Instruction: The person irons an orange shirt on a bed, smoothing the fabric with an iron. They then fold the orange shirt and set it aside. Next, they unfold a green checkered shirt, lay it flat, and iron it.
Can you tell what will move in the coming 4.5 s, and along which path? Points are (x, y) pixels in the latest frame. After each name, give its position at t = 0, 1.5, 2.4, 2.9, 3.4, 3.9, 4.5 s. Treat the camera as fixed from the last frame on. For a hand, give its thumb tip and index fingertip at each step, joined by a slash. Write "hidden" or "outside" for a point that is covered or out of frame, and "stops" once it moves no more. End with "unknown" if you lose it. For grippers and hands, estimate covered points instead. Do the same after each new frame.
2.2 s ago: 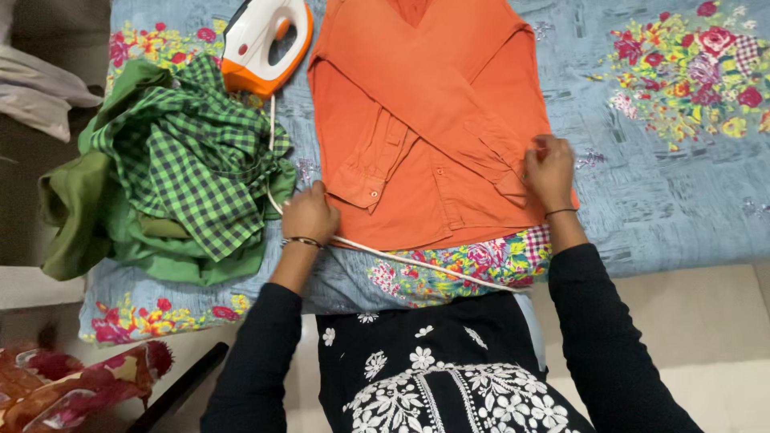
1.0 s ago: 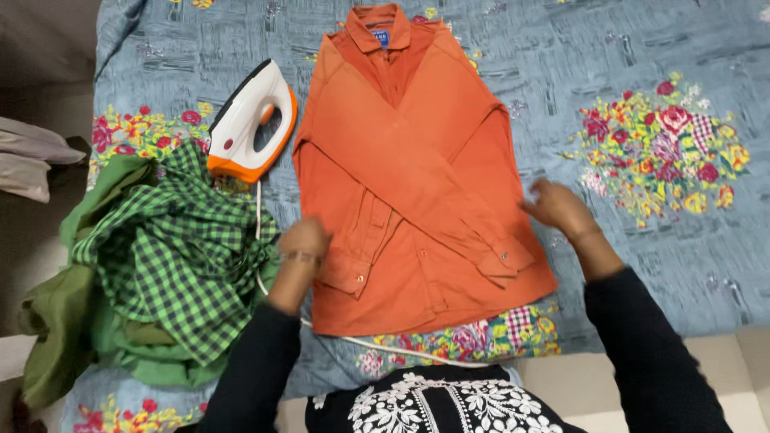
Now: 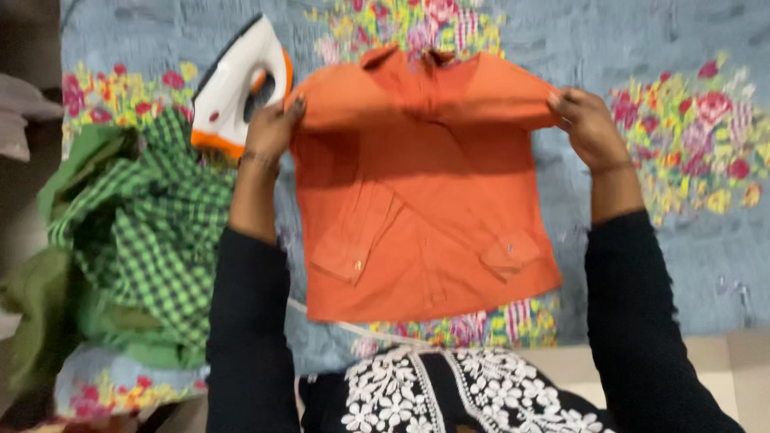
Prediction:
orange shirt: (421, 180) (666, 163) (610, 211) (613, 207) (676, 189) (666, 204) (684, 145)
left hand: (301, 108)/(302, 123) (547, 161)/(512, 170) (564, 232)/(547, 222) (544, 227)/(533, 221) (606, 217)/(597, 210) (636, 217)/(612, 204) (676, 20)/outside

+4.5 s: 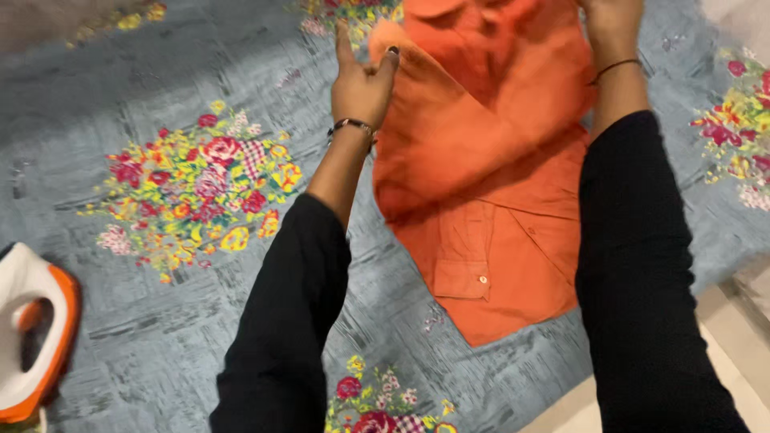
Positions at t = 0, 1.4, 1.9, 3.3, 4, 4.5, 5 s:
orange shirt: (493, 156) (500, 266) stops
white and orange iron: (31, 334) (31, 334) (38, 304) (440, 229) (454, 223) stops
green checkered shirt: outside outside outside outside outside (326, 278) (302, 257)
left hand: (399, 73)/(356, 50) (252, 422)/(180, 372) (258, 424)/(192, 371) (428, 384)/(433, 369) outside (304, 341)/(289, 310) (291, 343)/(256, 304)
right hand: outside/(593, 1) (151, 352)/(155, 340) (76, 307)/(111, 309) (483, 222)/(497, 216) (301, 314)/(302, 307) (326, 311)/(321, 303) (301, 305)/(288, 306)

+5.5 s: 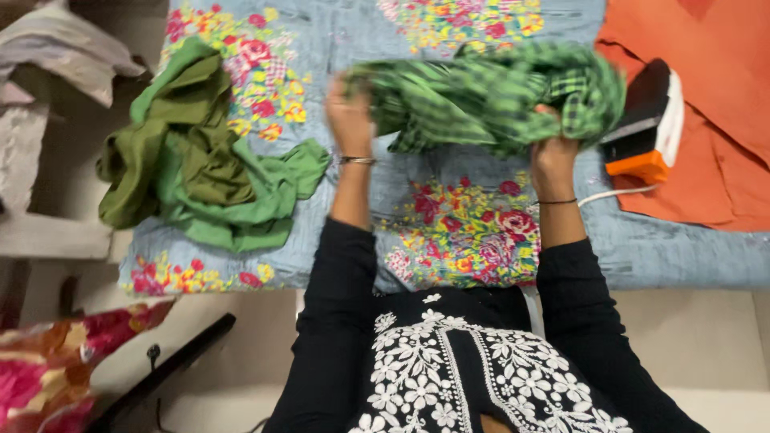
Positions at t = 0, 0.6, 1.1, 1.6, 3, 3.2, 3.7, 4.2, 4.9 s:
green checkered shirt: (481, 99) (466, 119) (482, 179) (446, 85) (469, 58) (441, 67) (428, 68) (465, 85) (448, 139)
left hand: (364, 81)/(359, 77) (444, 147)/(405, 109) (432, 209)/(443, 211) (356, 144)/(359, 131) (442, 151)/(411, 123) (431, 152)/(415, 145) (410, 149)/(411, 144) (349, 138)/(352, 132) (337, 209)/(344, 206)
right hand: (548, 117)/(549, 103) (509, 133)/(550, 109) (544, 118)/(549, 116) outside outside (491, 24)/(488, 2) (480, 119)/(490, 122) (578, 100)/(570, 99) (573, 175)/(600, 168)

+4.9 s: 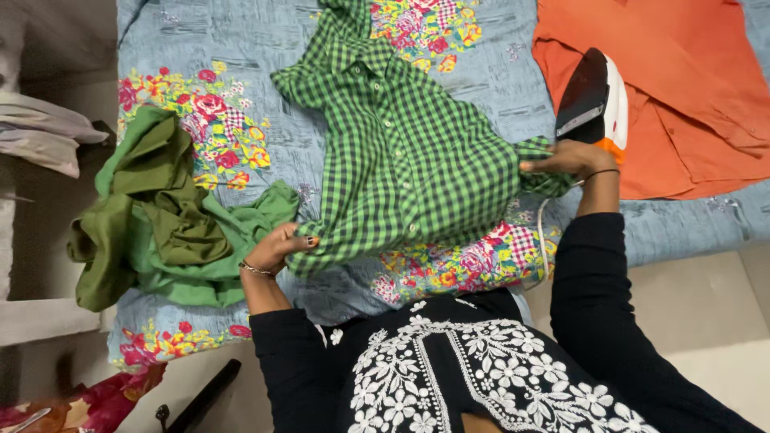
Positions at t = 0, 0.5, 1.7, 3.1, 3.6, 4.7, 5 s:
green checkered shirt: (403, 156) (405, 151) (397, 161) (401, 85) (400, 94) (398, 119) (398, 121)
left hand: (309, 242)/(316, 237) (300, 170)/(291, 172) (254, 127)/(247, 125) (317, 188)/(316, 197) (314, 205)/(315, 214) (271, 74)/(283, 83) (215, 51)/(191, 51)
right hand: (528, 169)/(554, 157) outside (510, 78)/(516, 77) (512, 154)/(518, 163) (511, 171)/(519, 182) (445, 160)/(454, 152) (443, 133)/(452, 124)

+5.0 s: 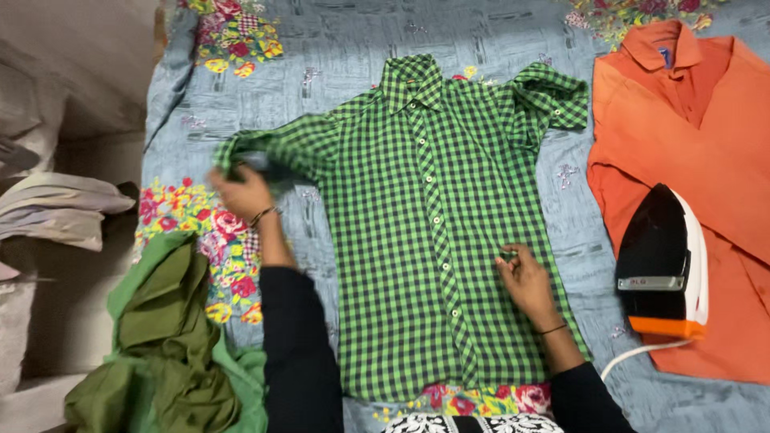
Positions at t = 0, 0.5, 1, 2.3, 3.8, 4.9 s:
green checkered shirt: (439, 229) (437, 222) (433, 222) (430, 219) (439, 231) (445, 244)
left hand: (237, 162)/(211, 164) (316, 122)/(295, 110) (292, 123)/(285, 124) (368, 124)/(359, 101) (361, 342)/(339, 325) (335, 351)/(333, 346)
right hand: (497, 260)/(508, 248) (562, 95)/(575, 91) (609, 60)/(617, 52) (442, 117)/(451, 90) (546, 315)/(569, 293) (582, 317)/(580, 312)

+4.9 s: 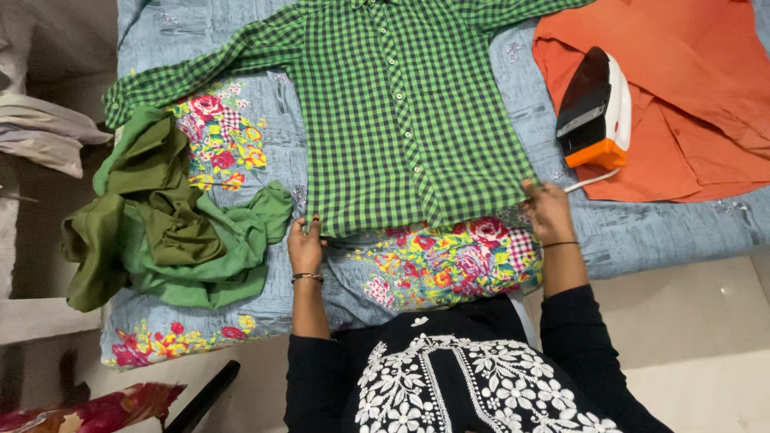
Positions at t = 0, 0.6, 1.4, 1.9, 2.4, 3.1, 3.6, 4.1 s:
white and orange iron: (593, 112) (593, 112) (587, 114) (588, 94) (454, 156) (433, 194) (411, 189) (398, 180)
left hand: (316, 221)/(315, 222) (319, 237)/(307, 234) (442, 248)/(444, 219) (444, 239)/(442, 227) (435, 242)/(437, 229) (444, 262)/(444, 240) (446, 263)/(444, 238) (388, 208)/(376, 202)
right hand: (526, 182)/(525, 182) (528, 204)/(533, 210) (606, 123)/(612, 134) (607, 83)/(605, 94) (473, 147)/(471, 121) (418, 193)/(443, 177) (388, 185)/(419, 169) (370, 173)/(401, 160)

